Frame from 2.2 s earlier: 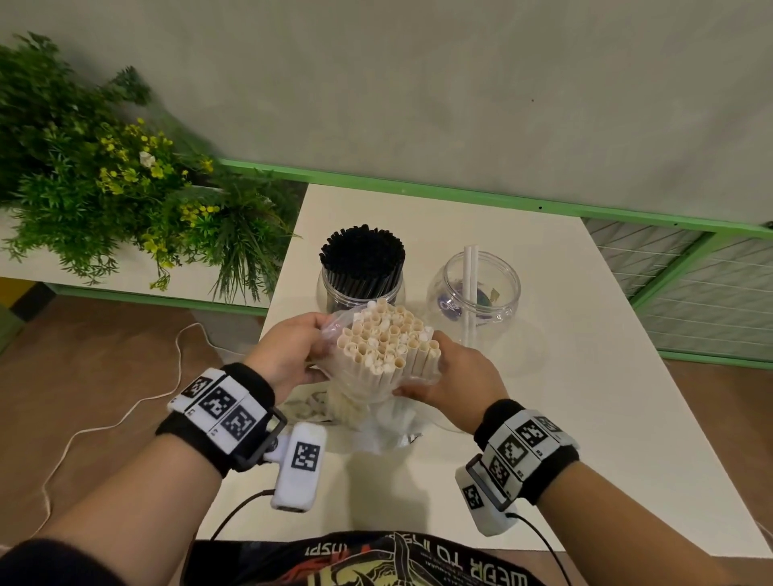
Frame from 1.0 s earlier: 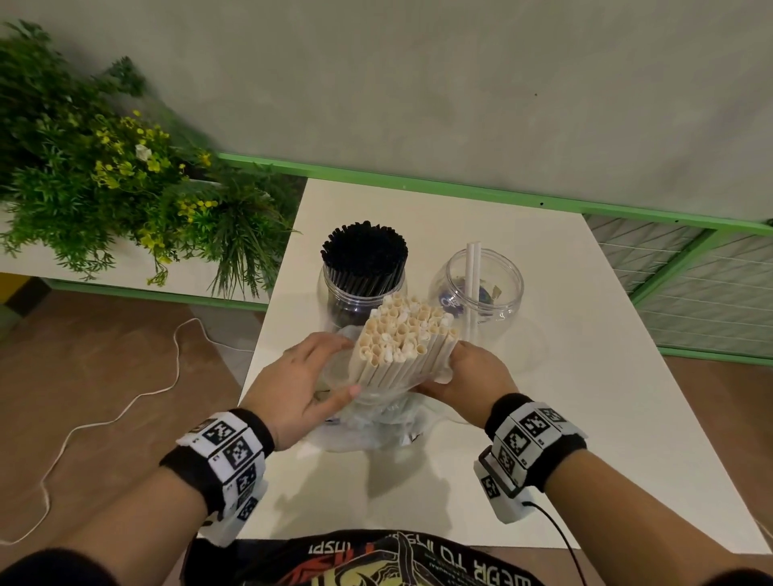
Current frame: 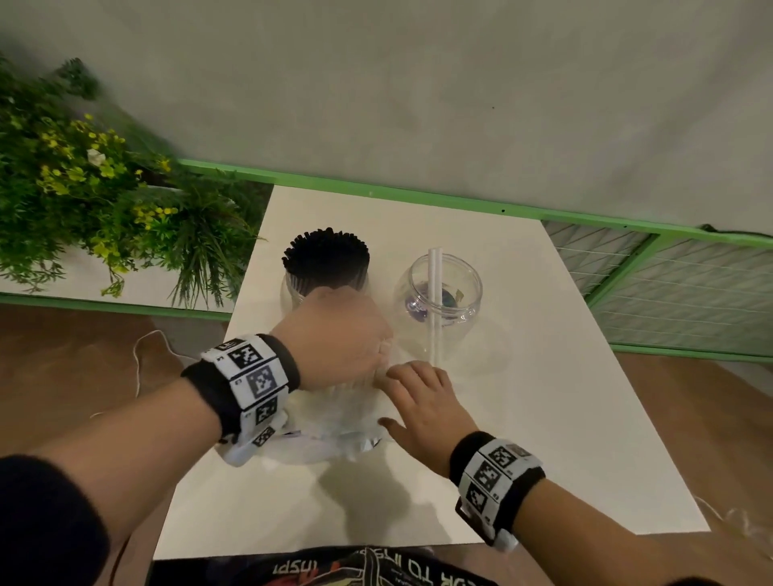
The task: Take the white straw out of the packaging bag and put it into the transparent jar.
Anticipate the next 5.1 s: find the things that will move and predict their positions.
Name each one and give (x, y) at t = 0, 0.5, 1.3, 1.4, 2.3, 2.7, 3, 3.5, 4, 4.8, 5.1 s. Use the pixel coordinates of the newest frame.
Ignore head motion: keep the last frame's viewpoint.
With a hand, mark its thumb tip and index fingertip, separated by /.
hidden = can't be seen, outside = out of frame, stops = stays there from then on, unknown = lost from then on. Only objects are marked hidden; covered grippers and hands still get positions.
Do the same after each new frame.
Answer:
bundle of white straws: (353, 384) (353, 386) (361, 379) (363, 382) (369, 382) (369, 387) (374, 390) (379, 392) (377, 372) (356, 349) (355, 359)
clear plastic packaging bag: (338, 425) (341, 431) (342, 430) (346, 431) (351, 428) (357, 431) (366, 439) (365, 433) (361, 415) stops
left hand: (387, 355)/(388, 342) (391, 354)/(395, 351) (388, 356)/(392, 352) (388, 357)/(393, 352) (387, 365)/(394, 360) (396, 355)/(402, 352) (405, 354)/(409, 352) (408, 354)/(411, 352) (403, 368)/(407, 303) (379, 355)/(362, 293) (368, 351)/(364, 306)
right hand: (379, 426)/(379, 384) (382, 407)/(390, 410) (398, 399)/(406, 374) (390, 426)/(385, 372) (420, 388)/(405, 388) (407, 424)/(396, 408) (396, 462)/(383, 385) (383, 438)/(384, 369) (375, 393)/(377, 323) (336, 391)/(355, 320) (349, 373)/(362, 326)

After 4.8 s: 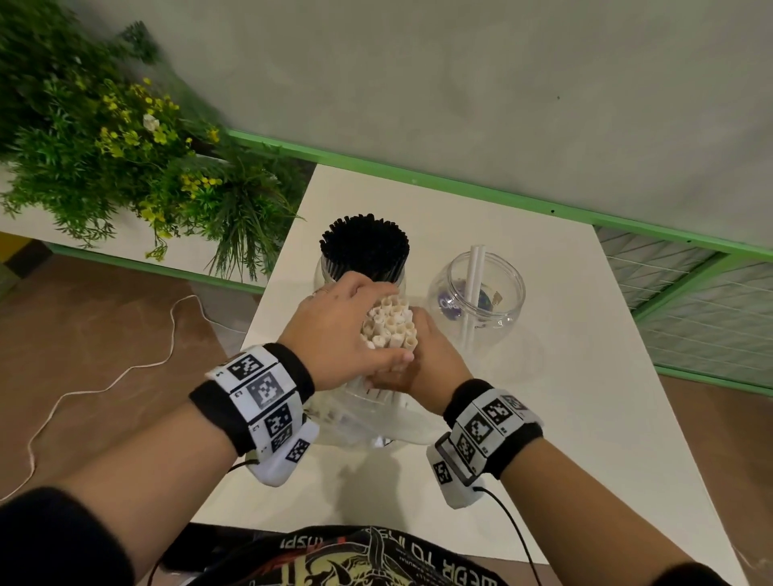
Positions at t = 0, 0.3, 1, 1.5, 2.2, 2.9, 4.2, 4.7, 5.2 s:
bundle of white straws: (385, 344) (384, 354) (381, 360) (373, 362) (385, 364) (386, 362) (380, 362) (374, 367) (373, 365)
handful of white straws: hidden hidden (424, 352) (501, 321) (545, 304) (557, 320) stops
handful of white straws: hidden hidden hidden hidden hidden hidden (415, 341) (417, 349) (416, 356)
left hand: (411, 355)/(398, 287) (399, 349)/(399, 301) (408, 344)/(403, 325) (404, 335)/(398, 325) (410, 329)/(402, 322) (412, 328)/(404, 318) (406, 328)/(403, 323) (398, 326)/(397, 318) (399, 327)/(396, 323)
right hand: (361, 383)/(387, 313) (376, 368)/(394, 321) (395, 358)/(400, 338) (485, 271)/(489, 264) (481, 264)/(499, 247) (471, 250)/(469, 224) (403, 325)/(422, 293) (419, 322)/(415, 298) (418, 331)/(411, 317)

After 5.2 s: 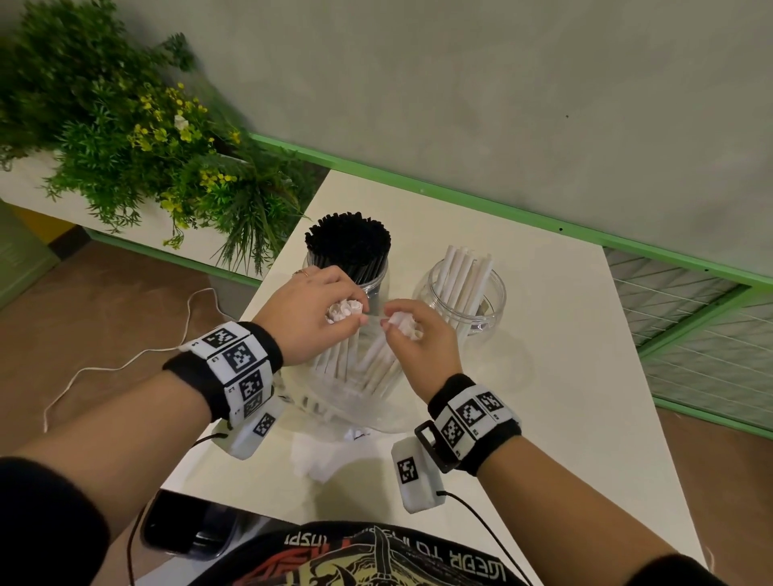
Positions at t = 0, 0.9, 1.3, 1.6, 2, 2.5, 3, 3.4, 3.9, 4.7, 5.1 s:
handful of white straws: (386, 350) (521, 225) (498, 253) (468, 274) (456, 299) (456, 306) (445, 305) (454, 290) (450, 289) (461, 293) (465, 292)
right hand: (387, 324)/(382, 310) (598, 152)/(590, 134) (544, 171)/(528, 157) (495, 206)/(478, 199) (486, 250)/(484, 233) (441, 281)/(431, 274) (454, 285)/(452, 257) (484, 243)/(487, 243) (438, 261)/(445, 232) (458, 254)/(468, 244) (464, 251)/(472, 242)

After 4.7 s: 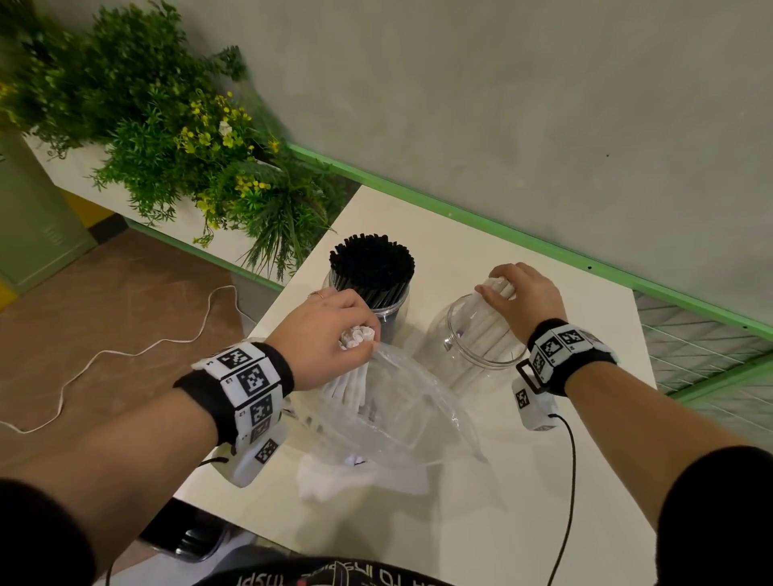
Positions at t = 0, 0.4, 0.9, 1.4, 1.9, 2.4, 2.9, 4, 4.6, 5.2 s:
bundle of white straws: (348, 379) (347, 379) (344, 370) (338, 366) (334, 370) (341, 363) stops
handful of white straws: hidden hidden hidden hidden (381, 361) (533, 260) (539, 303) (495, 329) (485, 329) (482, 326)
left hand: (375, 343)/(376, 343) (373, 344)/(376, 342) (358, 368)/(369, 321) (343, 355)/(354, 317) (354, 339)/(356, 324) (362, 326)/(367, 313) stops
right hand: (482, 288)/(492, 278) (488, 285)/(497, 276) (362, 388)/(376, 312) (343, 363)/(353, 341) (379, 333)/(378, 300) (595, 196)/(621, 158) (598, 253)/(621, 226) (534, 296)/(533, 292) (492, 345)/(487, 334) (482, 288)/(490, 287)

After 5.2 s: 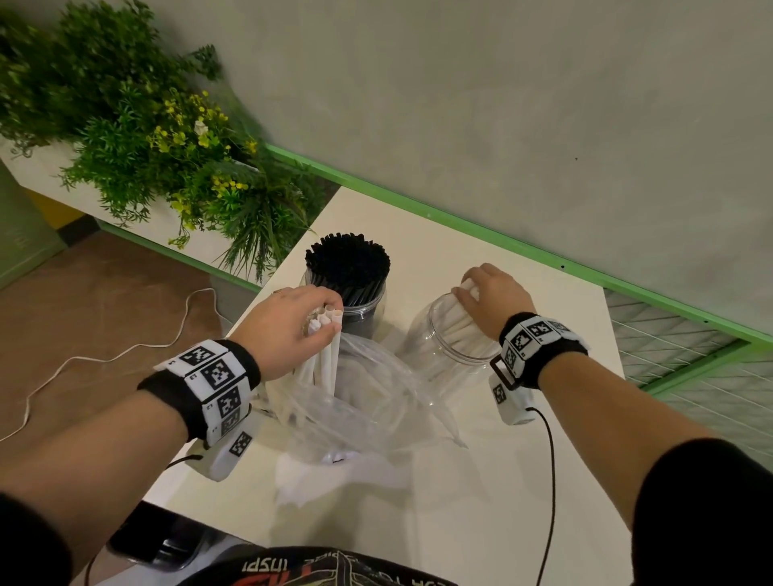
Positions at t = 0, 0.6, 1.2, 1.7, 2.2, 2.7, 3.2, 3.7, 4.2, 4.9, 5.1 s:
bundle of white straws: (318, 362) (320, 360) (318, 360) (319, 358) (320, 346) (332, 361) (329, 357) (332, 363) stops
handful of white straws: hidden hidden hidden hidden hidden (366, 357) (375, 358) (493, 286) (520, 268) (514, 289) (487, 296)
left hand: (335, 324)/(340, 314) (335, 322)/(340, 314) (337, 322)/(340, 315) (337, 323)/(342, 315) (326, 369)/(335, 302) (350, 360)/(352, 335) (353, 349)/(350, 334) (359, 339)/(360, 326) stops
right hand: (456, 286)/(465, 285) (452, 317)/(469, 263) (454, 285)/(462, 275) (423, 296)/(436, 262) (307, 382)/(324, 332) (339, 363)/(346, 342) (370, 347)/(368, 312) (542, 228)/(560, 196) (569, 215)/(586, 181) (558, 246)/(575, 218) (510, 255)/(518, 230)

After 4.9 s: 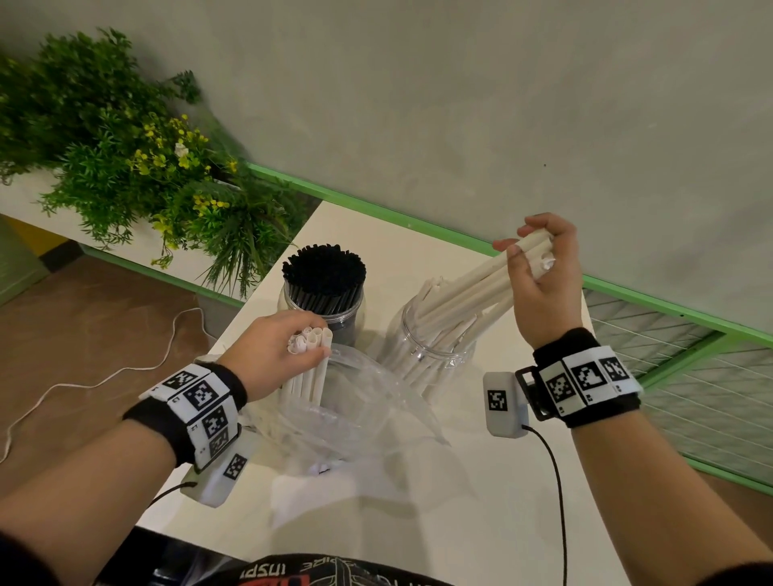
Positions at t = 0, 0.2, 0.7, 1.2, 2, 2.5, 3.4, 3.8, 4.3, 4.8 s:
bundle of white straws: (306, 373) (308, 373) (307, 371) (306, 369) (305, 368) (303, 368) (279, 354) (282, 360) (278, 355) (291, 369)
handful of white straws: (479, 289) (456, 298) (437, 315) (437, 315) (424, 320) (425, 320) (430, 314) stops
handful of white straws: hidden hidden hidden hidden hidden hidden hidden hidden (332, 346) (360, 362)
left hand: (329, 348)/(331, 336) (331, 347)/(332, 335) (331, 346)/(331, 334) (329, 344)/(332, 331) (324, 343)/(328, 328) (324, 344)/(327, 331) (297, 368)/(290, 302) (293, 364)/(293, 334) (296, 353)/(297, 328) (301, 358)/(313, 341)
right hand: (518, 245)/(529, 218) (475, 257)/(480, 233) (488, 282)/(482, 261) (445, 322)/(452, 329) (411, 295)/(422, 273) (416, 293)/(428, 276) (299, 388)/(315, 326) (284, 372)/(292, 337) (312, 350)/(321, 322) (362, 337)/(363, 311)

